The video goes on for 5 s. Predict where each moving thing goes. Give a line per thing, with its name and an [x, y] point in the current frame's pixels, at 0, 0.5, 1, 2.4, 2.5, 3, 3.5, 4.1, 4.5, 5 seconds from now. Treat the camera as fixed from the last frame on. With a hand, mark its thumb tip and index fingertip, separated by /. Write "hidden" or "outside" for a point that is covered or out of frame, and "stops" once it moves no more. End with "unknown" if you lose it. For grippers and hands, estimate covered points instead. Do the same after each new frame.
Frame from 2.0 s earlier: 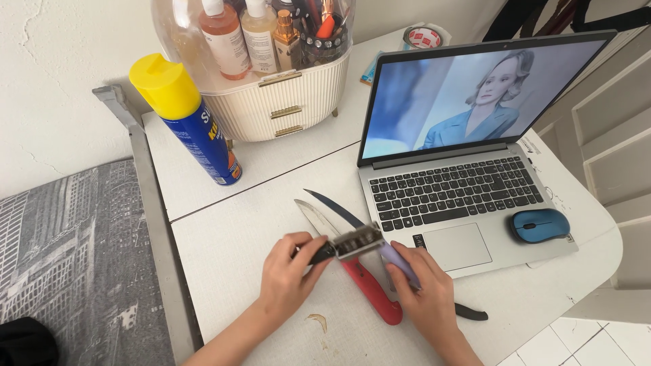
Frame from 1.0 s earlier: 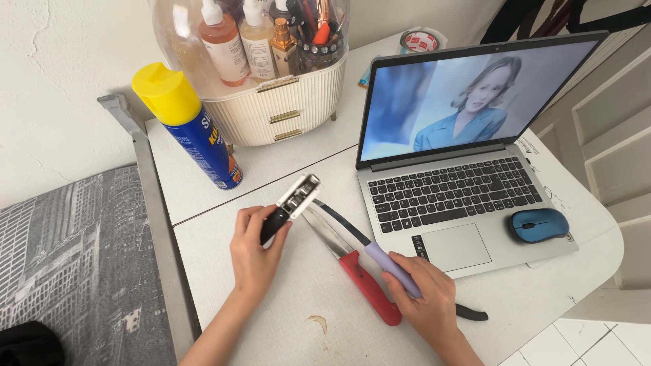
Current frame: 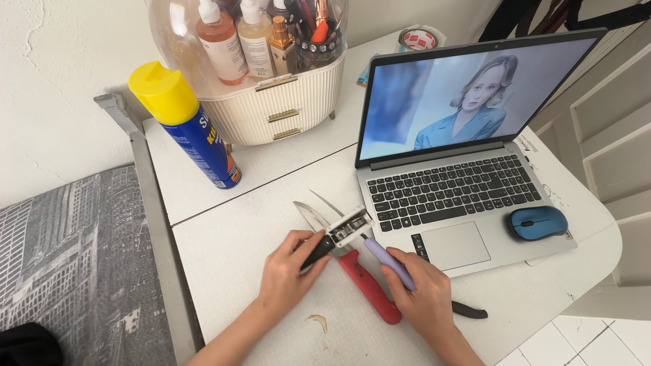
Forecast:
metal knife sharpener with black handle: [333, 238] [330, 235] [304, 215] [319, 227] [312, 221] [282, 202] [318, 241] [280, 216] [273, 215] [314, 236]
purple-handled knife: [369, 243] [369, 243] [369, 245] [368, 245] [367, 245] [369, 248] [367, 248] [374, 242] [362, 238] [354, 242]
left hand: [327, 255]/[321, 231] [325, 253]/[318, 228] [300, 231]/[292, 210] [313, 241]/[306, 221] [307, 236]/[300, 216] [283, 221]/[279, 207] [307, 238]/[328, 253] [276, 222]/[303, 232] [264, 216]/[292, 219] [300, 233]/[325, 240]
right hand: [384, 266]/[391, 251] [383, 266]/[390, 252] [384, 267]/[390, 253] [382, 267]/[389, 255] [383, 267]/[389, 254] [388, 270]/[393, 255] [385, 272]/[391, 256] [390, 263]/[394, 247] [380, 265]/[378, 246] [372, 271]/[369, 250]

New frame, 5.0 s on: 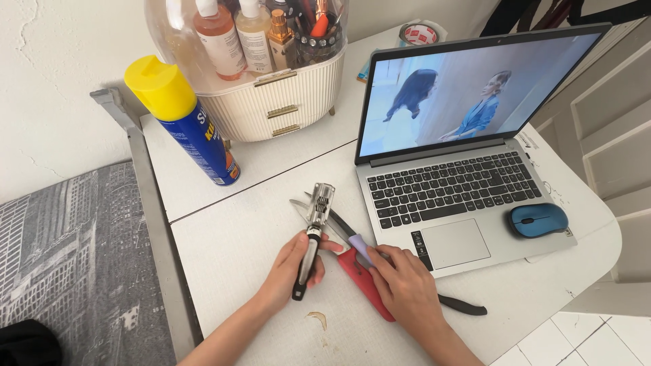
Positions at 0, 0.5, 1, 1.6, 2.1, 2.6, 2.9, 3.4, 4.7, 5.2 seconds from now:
purple-handled knife: [355, 240] [347, 250] [338, 259] stops
red-handled knife: [346, 258] [336, 271] [327, 280] stops
small black-handled knife: [444, 300] [444, 300] [444, 300] [438, 291] [342, 219] [355, 216] [360, 215] [365, 214] [369, 210] [361, 218]
left hand: [301, 230]/[326, 238] [301, 230]/[325, 240] [303, 232]/[326, 241] [303, 234]/[327, 245] [302, 233]/[327, 246] [314, 239]/[329, 246] [319, 240]/[333, 247] [314, 239]/[330, 248] [314, 241]/[329, 246] [315, 244]/[331, 244]
right hand: [373, 269]/[370, 248] [350, 290]/[355, 265] [392, 298]/[403, 278] [439, 291]/[434, 277] [360, 230]/[356, 208] [376, 235]/[374, 221] [372, 235]/[383, 228] [382, 236]/[382, 222] [399, 229]/[394, 219] [390, 235]/[387, 225]

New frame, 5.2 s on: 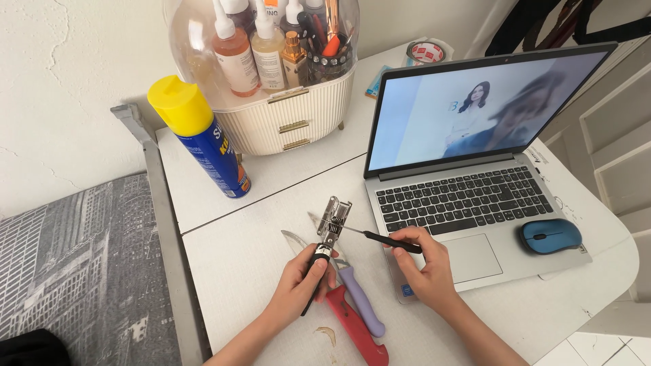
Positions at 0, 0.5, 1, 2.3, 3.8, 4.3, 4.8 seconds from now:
right hand: [398, 249]/[394, 239] [391, 250]/[391, 240] [389, 249]/[389, 239] [385, 248]/[384, 239] stops

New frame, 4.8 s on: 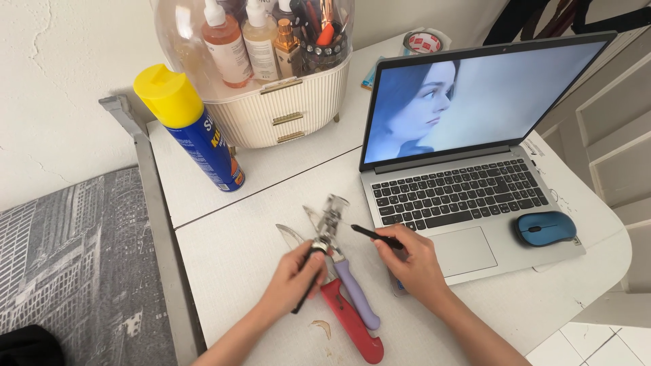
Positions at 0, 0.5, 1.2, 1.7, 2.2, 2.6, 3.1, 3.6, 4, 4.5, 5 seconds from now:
left hand: [321, 253]/[331, 258] [314, 248]/[328, 253] [321, 251]/[333, 256] [323, 253]/[334, 260] [324, 255]/[335, 262] [331, 260]/[339, 267] [330, 261]/[339, 268] [321, 253]/[332, 260] [316, 249]/[330, 257] [328, 259]/[336, 266] [331, 263]/[340, 269]

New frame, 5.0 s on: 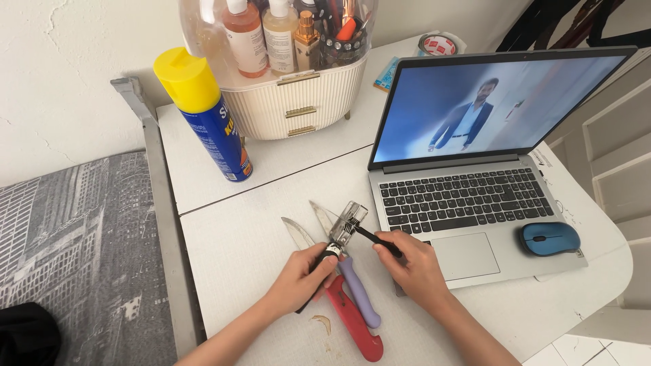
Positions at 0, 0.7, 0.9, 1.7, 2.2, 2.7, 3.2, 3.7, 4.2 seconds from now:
metal knife sharpener with black handle: [334, 248] [334, 248] [325, 240] [315, 233] [329, 243] [303, 220] [325, 241] [317, 230] [332, 246]
small black-handled knife: [362, 231] [362, 231] [364, 229] [366, 226] [365, 229] [382, 222] [359, 243] [358, 245] [363, 247]
left hand: [335, 257]/[342, 265] [335, 258]/[342, 266] [326, 250]/[336, 257] [317, 242]/[329, 248] [322, 246]/[338, 258] [306, 237]/[310, 235] [330, 258]/[321, 239] [322, 245]/[309, 233] [336, 261]/[325, 241]
right hand: [378, 248]/[378, 237] [377, 248]/[378, 237] [379, 246]/[380, 235] [381, 242]/[382, 232] [379, 245]/[380, 232] [403, 231]/[381, 218] [384, 256]/[356, 237] [380, 261]/[352, 239] [379, 260]/[356, 236]

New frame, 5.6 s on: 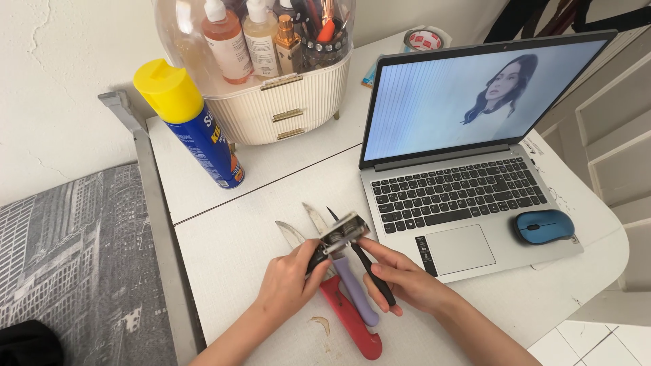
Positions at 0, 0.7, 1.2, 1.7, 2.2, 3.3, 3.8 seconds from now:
metal knife sharpener with black handle: [325, 246] [326, 247] [320, 242] [311, 233] [323, 248] [323, 250] [305, 228]
left hand: [327, 260]/[319, 245] [329, 263]/[318, 249] [322, 254]/[311, 246] [316, 247]/[304, 237] [326, 261]/[315, 245] [326, 262]/[314, 250] [309, 243]/[313, 244]

